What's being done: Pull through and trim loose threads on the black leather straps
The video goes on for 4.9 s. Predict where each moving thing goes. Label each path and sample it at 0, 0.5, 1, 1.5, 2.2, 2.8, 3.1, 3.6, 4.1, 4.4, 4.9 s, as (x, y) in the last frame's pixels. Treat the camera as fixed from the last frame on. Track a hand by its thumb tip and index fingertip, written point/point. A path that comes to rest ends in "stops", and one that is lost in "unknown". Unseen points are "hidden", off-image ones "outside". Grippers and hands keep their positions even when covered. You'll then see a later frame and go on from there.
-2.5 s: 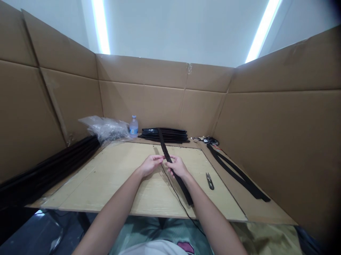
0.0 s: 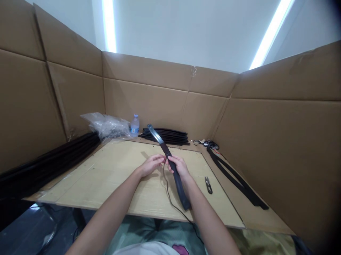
black strap with cord-wrapped section: (170, 159) (168, 160) (167, 161) (167, 162) (165, 161) (170, 160) (171, 159) (172, 157) (171, 160) (167, 161) (165, 166)
thin dark cord: hidden (173, 191) (172, 191) (162, 192) (162, 191) (161, 191) (161, 190) (159, 189) (165, 190) (171, 191) (173, 197)
right hand: (169, 158)/(167, 160) (167, 158)/(165, 161) (167, 157)/(164, 162) (168, 156)/(165, 163) (166, 157)/(165, 164) (166, 161)/(164, 161) (166, 160)/(167, 162) (169, 156)/(168, 157) (169, 157)/(168, 159) (166, 159)/(164, 161) (162, 164)/(162, 167)

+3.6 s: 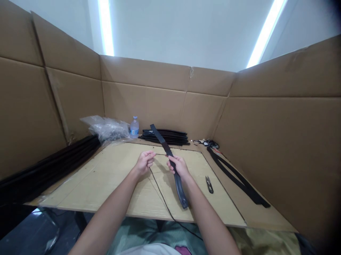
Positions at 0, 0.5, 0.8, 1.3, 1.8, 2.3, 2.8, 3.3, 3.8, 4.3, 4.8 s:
black strap with cord-wrapped section: (172, 158) (171, 160) (167, 162) (165, 167) (164, 170) (164, 170) (166, 166) (167, 162) stops
thin dark cord: (160, 190) (165, 191) (172, 192) (174, 198) (174, 199) (175, 200) (175, 197) (174, 195) (173, 194) (165, 194) (165, 194)
left hand: (156, 154)/(153, 156) (166, 164)/(163, 165) (164, 161)/(164, 161) (161, 170)/(164, 170) (161, 171)/(163, 173) (162, 171)/(163, 174) (164, 167)/(165, 172) (165, 162)/(165, 162) stops
right hand: (169, 157)/(167, 158) (168, 158)/(168, 159) (165, 160)/(164, 162) (163, 165)/(162, 167) (161, 170)/(161, 172) (161, 170)/(161, 172) (163, 164)/(163, 167) (165, 161)/(164, 162) stops

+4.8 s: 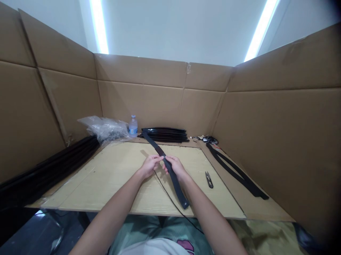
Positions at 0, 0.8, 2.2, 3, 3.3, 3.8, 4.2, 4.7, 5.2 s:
black strap with cord-wrapped section: (165, 159) (165, 160) (162, 158) (159, 157) (158, 170) (159, 180) (157, 179) (157, 176) (156, 179)
thin dark cord: (166, 191) (167, 192) (161, 191) (160, 189) (157, 198) (156, 207) (154, 207) (151, 206) (151, 206)
left hand: (164, 158)/(163, 160) (165, 158)/(162, 163) (158, 151)/(158, 158) (155, 151)/(152, 156) (154, 163)/(150, 170) (155, 174)/(150, 183) (154, 173)/(149, 179) (153, 172)/(147, 180) (152, 171)/(149, 179)
right hand: (165, 157)/(163, 160) (166, 156)/(164, 162) (164, 159)/(162, 156) (163, 166)/(159, 162) (167, 177)/(163, 181) (171, 191)/(166, 193) (167, 193)/(163, 186) (169, 188)/(171, 193) (167, 194)/(168, 193)

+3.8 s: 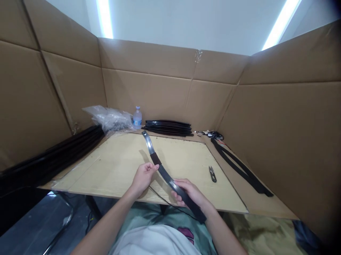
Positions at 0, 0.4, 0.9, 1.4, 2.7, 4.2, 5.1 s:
black strap with cord-wrapped section: (163, 171) (160, 170) (161, 167) (160, 170) (163, 170) (163, 172) (173, 181)
left hand: (158, 165)/(153, 173) (158, 164)/(153, 170) (156, 163)/(151, 170) (155, 162)/(152, 170) (159, 166)/(156, 173) (163, 167)/(159, 173) (175, 184)/(175, 185)
right hand: (175, 182)/(170, 184) (170, 184)/(166, 177) (172, 179)/(174, 184) (170, 185)/(171, 184) (172, 183)/(175, 184) (170, 184)/(170, 180) (175, 177)/(172, 191)

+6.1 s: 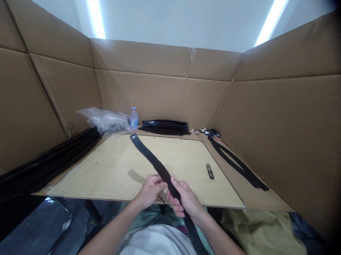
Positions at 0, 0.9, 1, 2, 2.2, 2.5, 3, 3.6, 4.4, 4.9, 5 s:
left hand: (168, 183)/(169, 189) (168, 185)/(169, 185) (169, 184)/(168, 186) (169, 178)/(167, 184) (170, 184)/(172, 183) (169, 184)/(169, 187) (172, 182)/(169, 190) (168, 175)/(163, 184) (171, 183)/(165, 183) (173, 185)/(165, 187) (173, 183)/(165, 187)
right hand: (172, 176)/(168, 196) (174, 176)/(168, 190) (173, 176)/(169, 191) (172, 179)/(171, 191) (169, 186)/(172, 189) (171, 184)/(174, 190) (175, 177)/(169, 195) (173, 178)/(169, 192) (169, 189)/(173, 187) (175, 178)/(172, 193) (176, 177)/(172, 192)

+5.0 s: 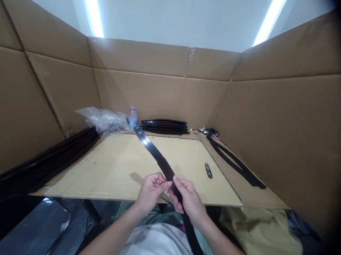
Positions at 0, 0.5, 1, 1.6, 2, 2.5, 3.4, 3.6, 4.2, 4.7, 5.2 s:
black strap with cord-wrapped section: (172, 180) (173, 179) (172, 178) (171, 183) (170, 180) (169, 179) stops
thin dark cord: (165, 199) (164, 181) (166, 182) (164, 186) (164, 200) (160, 200) (158, 199) (159, 199) (161, 198) stops
left hand: (172, 182)/(164, 186) (163, 172)/(166, 181) (174, 185)/(167, 181) (173, 189)/(172, 187) (168, 176)/(168, 182) (169, 175)/(170, 184) (165, 173)/(161, 179) (168, 178)/(161, 178) (170, 183)/(171, 181) (170, 179)/(166, 182) (170, 178)/(164, 180)
right hand: (175, 176)/(171, 191) (177, 173)/(168, 182) (175, 180)/(170, 187) (169, 190)/(169, 189) (173, 174)/(170, 181) (172, 172)/(169, 180) (167, 182)/(167, 176) (165, 187)/(167, 178) (166, 188)/(169, 184) (168, 182)/(166, 184) (172, 178)/(168, 186)

